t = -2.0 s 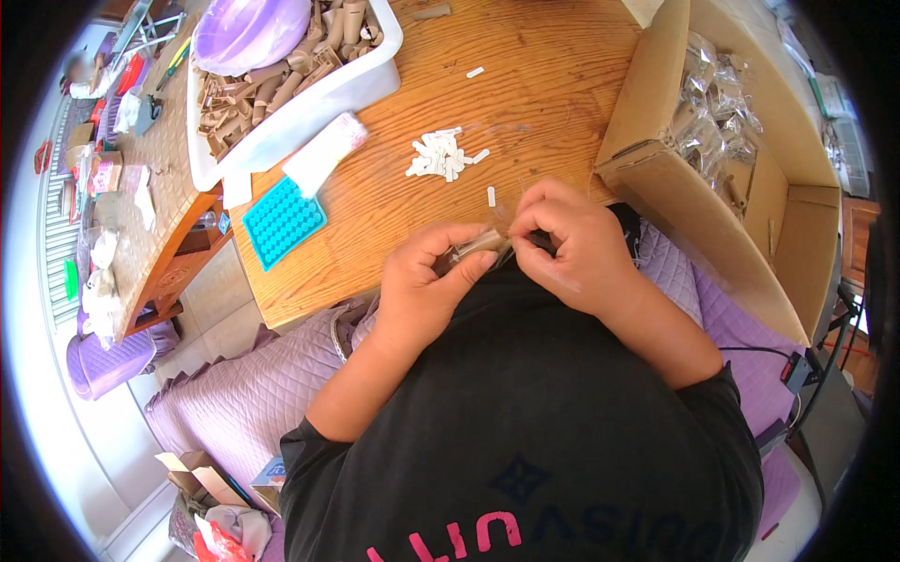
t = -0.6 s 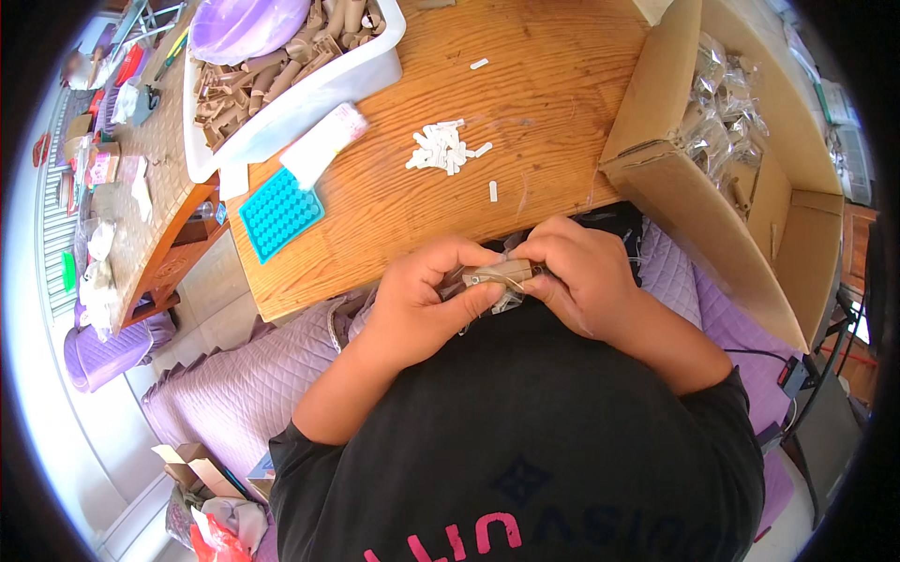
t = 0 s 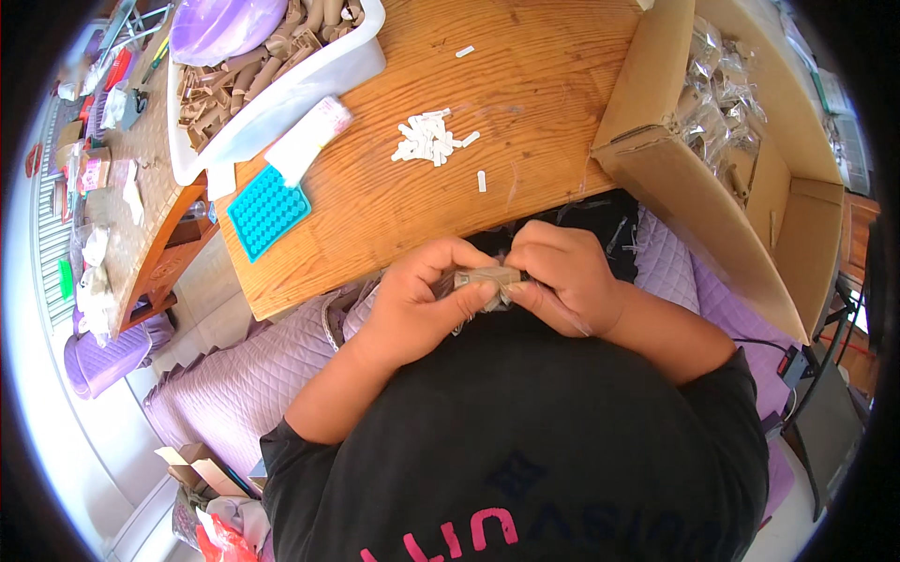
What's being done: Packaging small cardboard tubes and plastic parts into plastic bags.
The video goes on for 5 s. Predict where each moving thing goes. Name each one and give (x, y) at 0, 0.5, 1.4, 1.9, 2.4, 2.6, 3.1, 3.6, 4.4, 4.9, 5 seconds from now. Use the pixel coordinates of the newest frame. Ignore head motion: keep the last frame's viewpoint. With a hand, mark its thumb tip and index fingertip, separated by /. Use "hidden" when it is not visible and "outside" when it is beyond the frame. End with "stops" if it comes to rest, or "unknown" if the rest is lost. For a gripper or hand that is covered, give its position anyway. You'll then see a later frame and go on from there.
brown cardboard tube: (487, 278) (479, 246) (483, 229) (482, 238) (487, 242) (482, 240) (488, 252) (488, 258) (477, 263) stops
small clear plastic bag: (492, 289) (493, 247) (492, 214) (489, 232) (493, 232) (489, 231) (492, 244) (492, 249) (484, 254) stops
left hand: (493, 294)/(495, 271) (484, 268)/(482, 224) (466, 216)/(472, 184) (468, 225)/(463, 216) (471, 211)/(476, 203) (469, 209)/(476, 193) (479, 229)/(488, 213) (477, 230)/(486, 214) (448, 226)/(452, 218) stops
right hand: (512, 297)/(520, 274) (530, 242)/(529, 226) (506, 217)/(508, 212) (514, 211)/(508, 212) (521, 217)/(519, 185) (521, 217)/(514, 187) (496, 192)/(500, 189) (506, 184)/(508, 179) (506, 219)/(498, 219) (521, 211)/(513, 191) (511, 225)/(505, 199)

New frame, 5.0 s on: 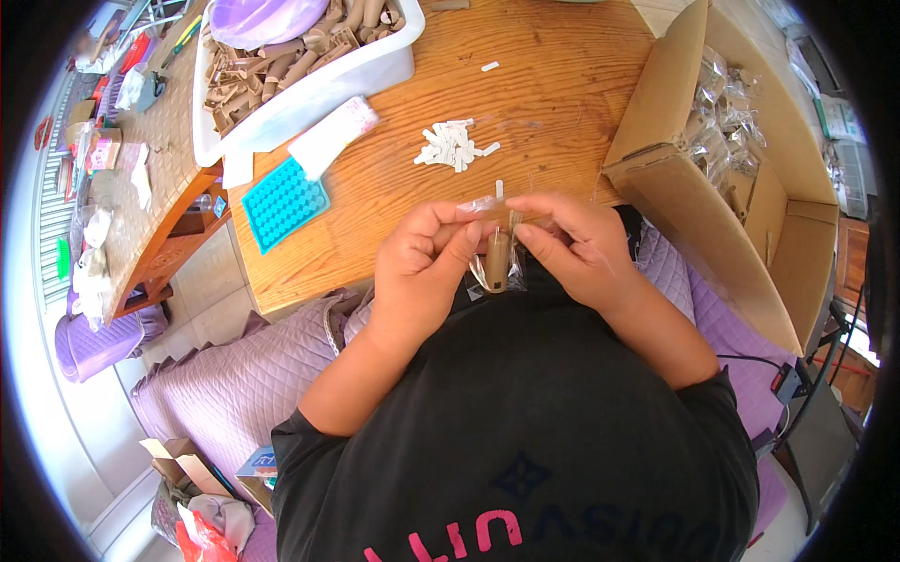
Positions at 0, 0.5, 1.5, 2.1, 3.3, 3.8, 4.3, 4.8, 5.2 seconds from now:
brown cardboard tube: (498, 261) (485, 271) (506, 279) (498, 285) hidden hidden hidden hidden hidden
small clear plastic bag: (498, 253) (488, 271) (500, 277) (498, 278) hidden hidden hidden hidden hidden
brown cardboard tube: hidden hidden hidden hidden hidden (822, 185) (523, 238) (530, 253) (525, 254)
small bundle of string and parts: hidden hidden hidden hidden hidden (816, 119) (543, 180) (581, 252) (568, 234)
left hand: (474, 228)/(475, 216) (480, 232)/(482, 220) (481, 241)/(485, 233) (474, 259)/(483, 269) (478, 193)/(485, 202) (514, 199)/(516, 172) (512, 234)/(530, 217) (516, 232)/(534, 235) (523, 268)/(521, 239)
right hand: (529, 230)/(524, 205) (520, 255)/(521, 246) (536, 237)/(541, 180) (530, 250)/(521, 247) (741, 206)/(748, 200) (821, 189)/(812, 184) (557, 269)/(559, 235) (565, 265)/(570, 215) (542, 267)/(548, 236)

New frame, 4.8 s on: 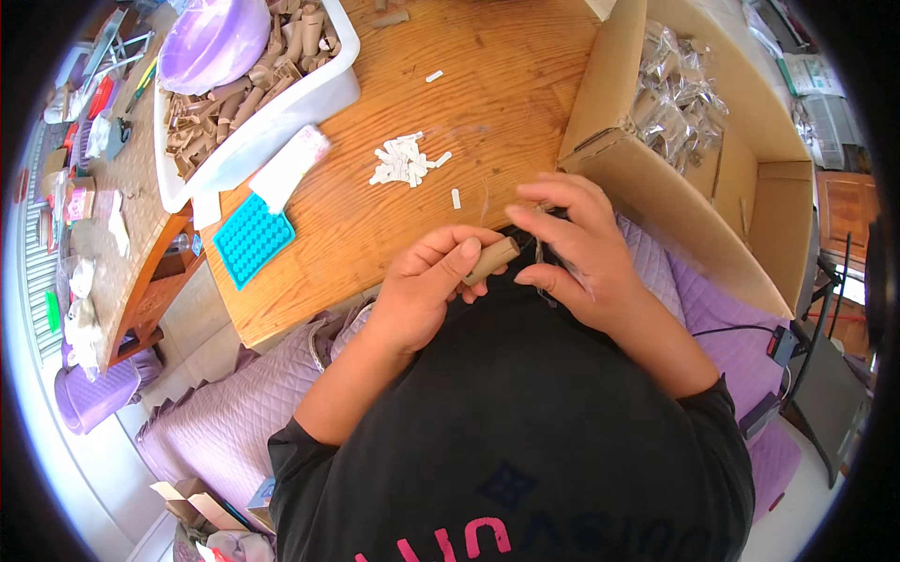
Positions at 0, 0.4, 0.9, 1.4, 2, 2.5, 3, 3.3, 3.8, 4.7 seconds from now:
brown cardboard tube: (491, 260) (485, 262) (459, 246) (468, 262) (477, 260) (476, 260) (491, 221) stops
small bundle of string and parts: (540, 253) (527, 235) (514, 218) (508, 203) hidden hidden (461, 228) (461, 220) (456, 209) (460, 207)
small clear plastic bag: hidden hidden hidden hidden hidden hidden hidden hidden (273, 185) (304, 201)
teal plastic grid tray: (253, 240) (253, 240) (253, 240) (253, 240) (253, 240) (253, 240) (253, 240) (253, 240) (269, 231) hidden
left hand: (474, 241)/(494, 241) (485, 276)/(481, 247) (461, 270)/(447, 229) (464, 284)/(446, 238) (468, 280)/(458, 245) (480, 277)/(461, 250) (288, 178)/(248, 184) (271, 181)/(263, 188) (246, 192)/(242, 192) (269, 217)/(269, 209)
right hand: (526, 268)/(524, 217) (503, 273)/(507, 241) (507, 254)/(500, 224) (533, 214)/(523, 198) (495, 279)/(489, 244) (497, 269)/(485, 239) (515, 226)/(497, 218) (523, 209)/(498, 213) (505, 215)/(494, 202) (506, 229)/(504, 205)

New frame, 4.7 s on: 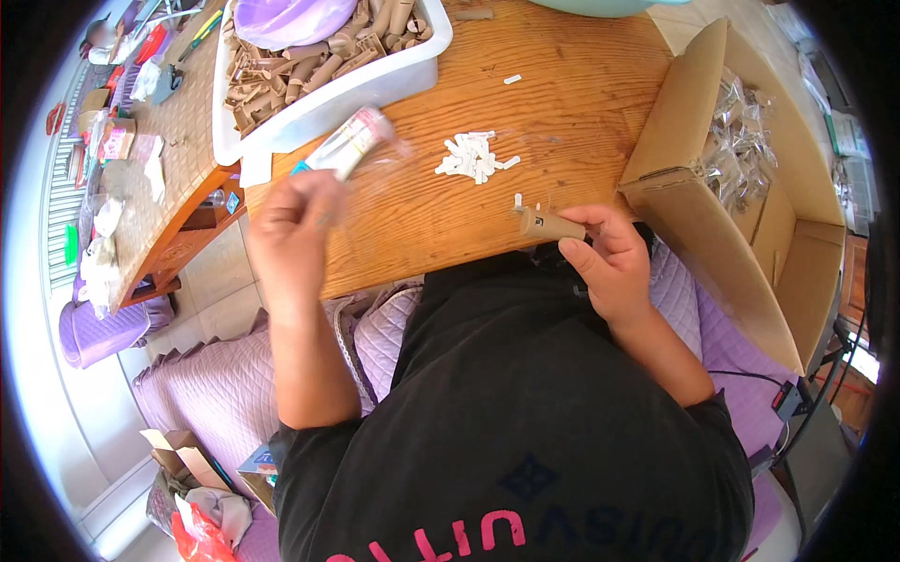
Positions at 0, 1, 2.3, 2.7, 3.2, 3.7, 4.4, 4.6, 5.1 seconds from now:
brown cardboard tube: (551, 226) (528, 267) (523, 251) (533, 254) (536, 264) (542, 262) (533, 270) (532, 275) (519, 251)
small bundle of string and parts: (523, 212) (506, 258) hidden hidden (517, 259) (520, 260) (515, 267) (518, 266) (499, 257)
small clear plastic bag: (368, 177) (492, 261) (532, 241) (534, 240) (528, 246) (535, 247) (525, 264) (526, 266) (512, 241)
left hand: (330, 187)/(331, 179) (495, 276)/(494, 259) (515, 245)/(521, 226) (518, 238)/(522, 220) (499, 217)/(519, 218) (506, 227)/(523, 217) (513, 237)/(523, 227) (516, 245)/(524, 235) (481, 230)/(493, 219)
right hand: (564, 241)/(565, 217) (559, 276)/(548, 255) (545, 243)/(551, 200) (549, 238)/(560, 189) (555, 226)/(565, 183) (552, 224)/(562, 192) (535, 232)/(533, 216) (529, 235)/(531, 222) (631, 208)/(623, 206)

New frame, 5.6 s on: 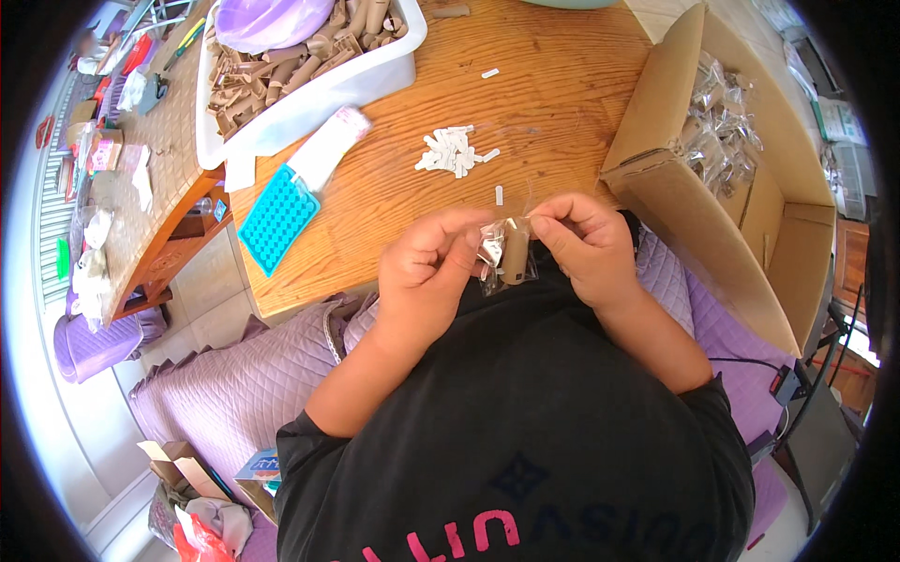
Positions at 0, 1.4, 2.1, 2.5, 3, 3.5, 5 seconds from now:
brown cardboard tube: hidden (712, 234) (712, 234) (712, 234) (712, 234) (712, 234) (391, 196)
brown cardboard tube: hidden (760, 287) (760, 287) (760, 287) (760, 287) (760, 287) (419, 212)
small bundle of string and parts: hidden (739, 248) (739, 248) (739, 248) (737, 237) (775, 229) (466, 164)
small bundle of string and parts: hidden (769, 251) (769, 251) (754, 247) hidden hidden (439, 206)
left hand: (475, 233)/(488, 222) (538, 214)/(535, 172) (612, 298)/(623, 281) (621, 267)/(632, 253) (619, 260)/(633, 246) (620, 257)/(634, 242) (410, 196)/(397, 191)
right hand: (538, 222)/(533, 219) (672, 337)/(655, 282) (792, 281)/(799, 261) (745, 261)/(757, 243) (725, 256)/(739, 233) (773, 249)/(767, 233) (458, 172)/(450, 155)

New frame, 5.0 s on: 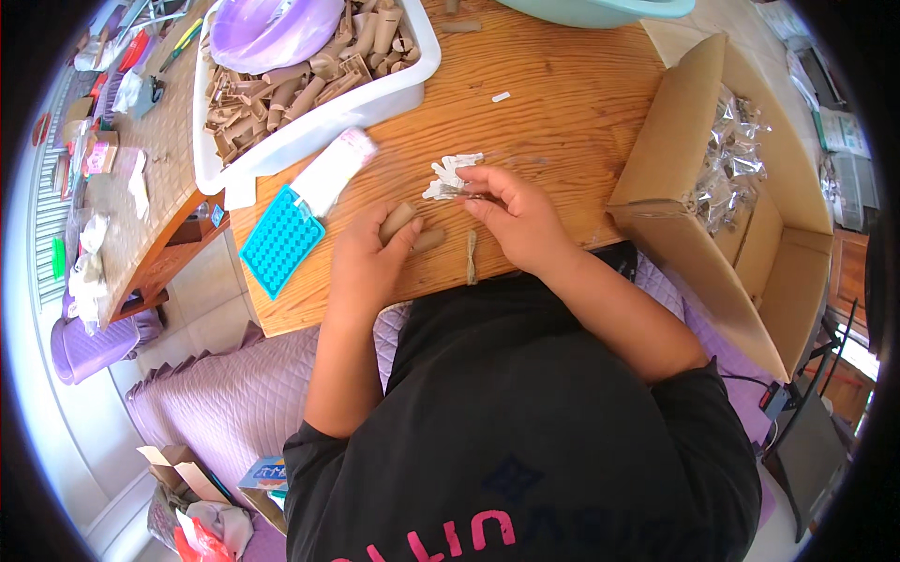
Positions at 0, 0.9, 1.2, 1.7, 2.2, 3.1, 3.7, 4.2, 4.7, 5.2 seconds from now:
brown cardboard tube: (397, 221) (459, 229) (477, 234) (497, 211) (508, 220) (488, 242) (467, 272) (482, 258) (495, 261) (499, 270)
brown cardboard tube: (426, 240) hidden hidden (402, 235) stops
small bundle of string and parts: (475, 197) (476, 237) (468, 256) (474, 238) (472, 239) (474, 275) (465, 302) (491, 288) (517, 273) (520, 281)
small clear plastic bag: hidden hidden hidden (332, 176) (320, 221) (452, 274) (468, 274) (487, 245) (504, 254) (504, 265)
teal plastic grid tray: (281, 240) (281, 240) (281, 240) (261, 259) (282, 248) stops
left hand: (418, 226)/(403, 219) (459, 233)/(462, 222) (443, 234)/(443, 219) (310, 187)/(296, 195) (294, 221)/(290, 223) (457, 278)/(452, 251) (483, 272)/(481, 246) (477, 250)/(473, 235) (475, 252)/(475, 239) (483, 244)/(478, 232)
right hand: (466, 202)/(458, 183) (489, 241)/(492, 227) (490, 249)/(482, 217) (508, 228)/(504, 198) (525, 236)/(523, 215) (505, 256)/(500, 229) (498, 265)/(490, 246) (506, 235)/(509, 192) (523, 229)/(525, 181) (524, 237)/(520, 185)

